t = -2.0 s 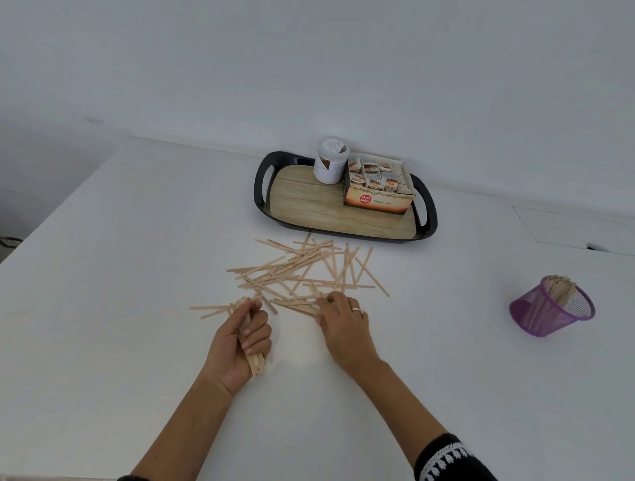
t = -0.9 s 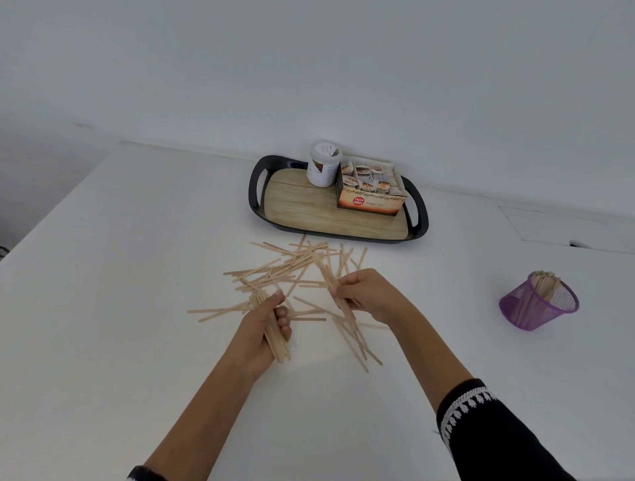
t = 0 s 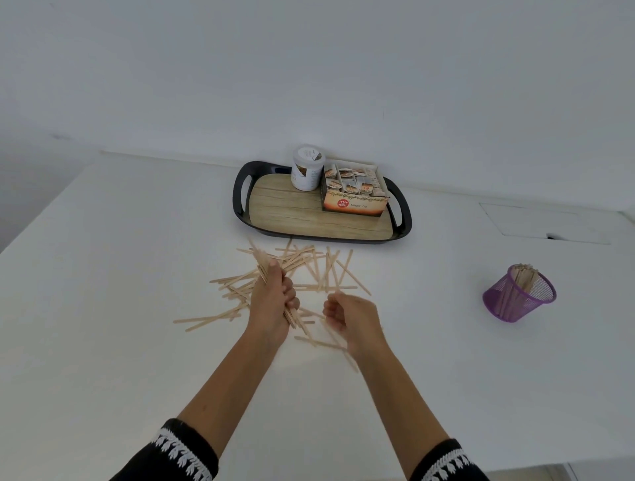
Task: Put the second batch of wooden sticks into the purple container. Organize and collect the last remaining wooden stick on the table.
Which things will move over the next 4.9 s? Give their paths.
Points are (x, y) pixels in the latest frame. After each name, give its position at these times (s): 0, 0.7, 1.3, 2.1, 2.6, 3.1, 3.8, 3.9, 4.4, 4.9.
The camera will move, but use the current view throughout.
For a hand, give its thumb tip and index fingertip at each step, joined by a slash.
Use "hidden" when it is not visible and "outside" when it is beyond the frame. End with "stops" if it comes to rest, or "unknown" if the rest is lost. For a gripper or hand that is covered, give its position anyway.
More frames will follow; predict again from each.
bundle of wooden sticks: (277, 288) (323, 293) (360, 299) (505, 260) (550, 282) (532, 284) hidden hidden hidden hidden
left hand: (276, 257)/(284, 277) (351, 257)/(345, 278) (342, 250)/(363, 285) (472, 280)/(463, 277) (451, 316)/(432, 303) (451, 315)/(434, 303) (419, 337)/(423, 325) (388, 338)/(394, 329) (225, 310)/(191, 307) (288, 298)/(264, 271)
right hand: (335, 297)/(326, 302) (327, 289)/(318, 279) (366, 300)/(352, 299) (531, 264)/(531, 256) (564, 267)/(554, 274) (543, 269)/(537, 276) (434, 310)/(426, 302) (402, 321)/(396, 300) (331, 337)/(352, 310) (318, 326)/(343, 298)

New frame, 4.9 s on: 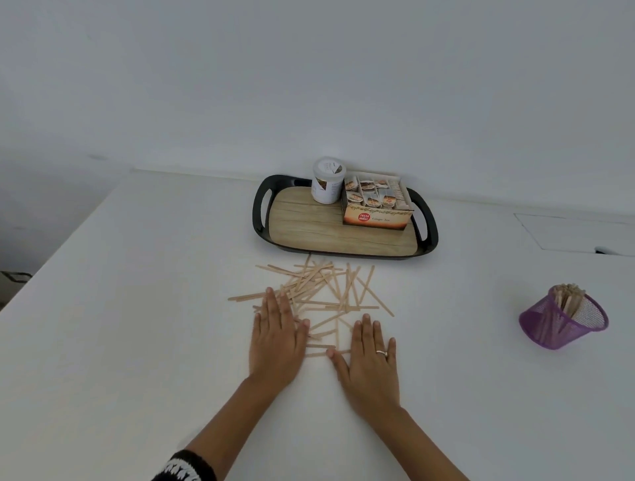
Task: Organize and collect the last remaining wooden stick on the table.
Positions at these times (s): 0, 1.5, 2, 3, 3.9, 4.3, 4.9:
bundle of wooden sticks: (303, 312) (322, 339) (322, 318) (328, 322) (338, 324) (356, 310) (420, 275)
left hand: (303, 321)/(279, 291) (306, 330)/(312, 310) (278, 329)/(279, 320) (276, 330)/(273, 320) stops
right hand: (335, 351)/(361, 318) (334, 326)/(333, 329) (338, 338)/(335, 323) (356, 339)/(347, 324) (351, 339)/(348, 331) (344, 310)/(368, 323) (412, 243)/(416, 279)

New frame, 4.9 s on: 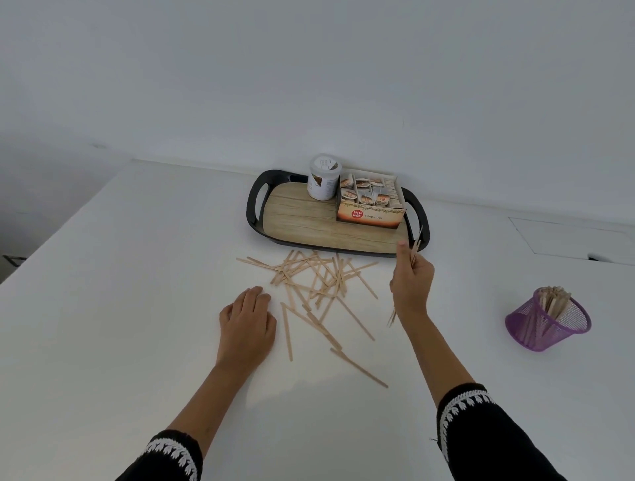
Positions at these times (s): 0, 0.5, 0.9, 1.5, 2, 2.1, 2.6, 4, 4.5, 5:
bundle of wooden sticks: (408, 273) (405, 281) (403, 284) (407, 289) (407, 290) (406, 284) (359, 320) (256, 331) stops
left hand: (264, 315)/(265, 304) (265, 313)/(267, 303) (266, 313)/(267, 303) (265, 314)/(267, 303) (265, 313)/(267, 303) (265, 313)/(266, 303) (274, 306)/(282, 297) (268, 309)/(272, 318) stops
right hand: (402, 241)/(404, 276) (396, 263)/(400, 293) (403, 262)/(394, 284) (399, 269)/(399, 300) (396, 277)/(394, 301) (390, 278)/(392, 298) (362, 282)/(343, 312) (363, 375)/(352, 349) (364, 340)/(364, 344) (361, 347)/(370, 349)

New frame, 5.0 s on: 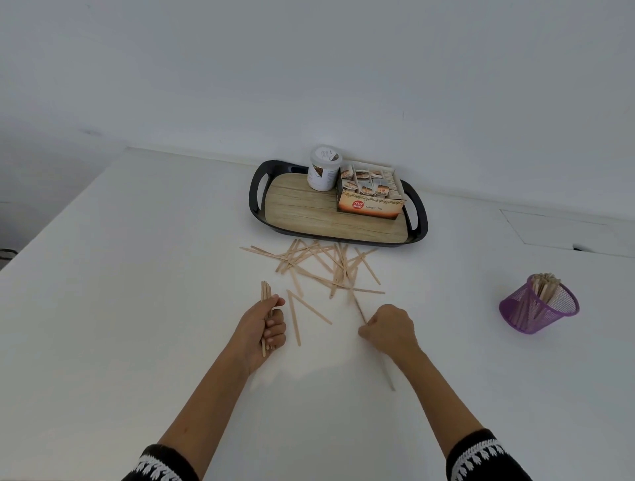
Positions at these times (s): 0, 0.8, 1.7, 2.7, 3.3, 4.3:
bundle of wooden sticks: (266, 318) (302, 319) (270, 310) (250, 319) stops
left hand: (276, 300)/(282, 307) (304, 294)/(317, 313) (264, 285)/(271, 300) (257, 302)/(257, 323) stops
right hand: (366, 331)/(376, 333) (310, 324)/(310, 325) (300, 368)/(295, 369) (343, 264)/(371, 266) (325, 274)/(336, 276) (301, 306)/(302, 293)

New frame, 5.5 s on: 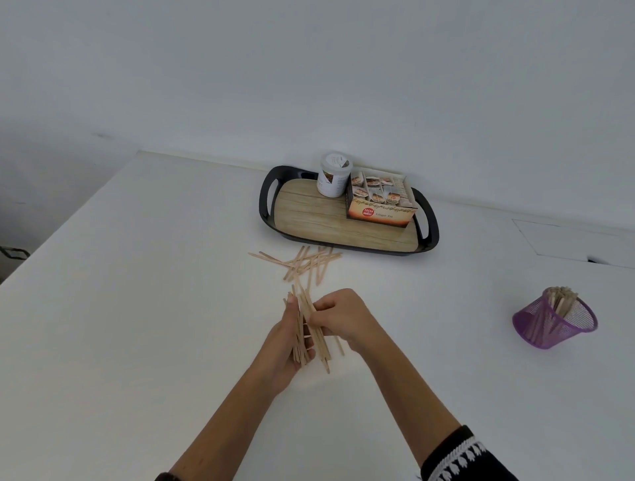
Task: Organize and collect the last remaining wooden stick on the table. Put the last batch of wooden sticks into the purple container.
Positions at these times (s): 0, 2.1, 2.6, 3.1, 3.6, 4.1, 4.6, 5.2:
bundle of wooden sticks: (306, 327) (462, 321) (484, 326) (512, 332) (549, 312) (631, 296) (568, 312) hidden
left hand: (295, 297)/(325, 315) (452, 278)/(466, 300) (469, 272)/(487, 308) (492, 287)/(507, 311) (508, 275)/(546, 297) (475, 323)/(464, 313) (478, 331)/(457, 316) (474, 341)/(463, 325)

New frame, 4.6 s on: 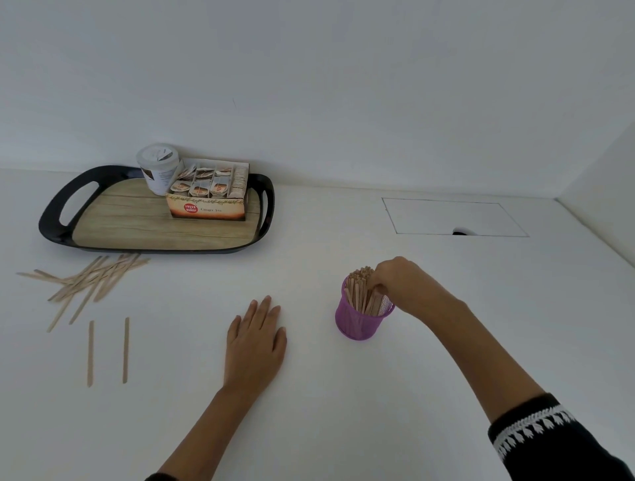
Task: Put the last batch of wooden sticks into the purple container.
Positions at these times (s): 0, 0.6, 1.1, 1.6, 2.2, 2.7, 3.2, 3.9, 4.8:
small bunch of wooden sticks: (92, 278) (92, 278) (92, 278) (105, 276) (141, 286) (129, 322) (136, 336) (149, 320) (144, 319)
left hand: (279, 330)/(274, 314) (264, 344)/(274, 324) (74, 319)/(70, 301) (69, 268)/(52, 252) (97, 300)/(124, 271) (96, 310)/(112, 289) (99, 304)/(117, 294) (132, 294)/(156, 278) (31, 311)/(67, 296)
right hand: (383, 285)/(372, 288) (335, 284)/(329, 280) (104, 364)/(171, 341) (115, 325)/(151, 319) (132, 304)/(159, 310) (170, 331)/(175, 315) (130, 336)/(133, 330) (101, 335)/(155, 329) (113, 322)/(146, 317)

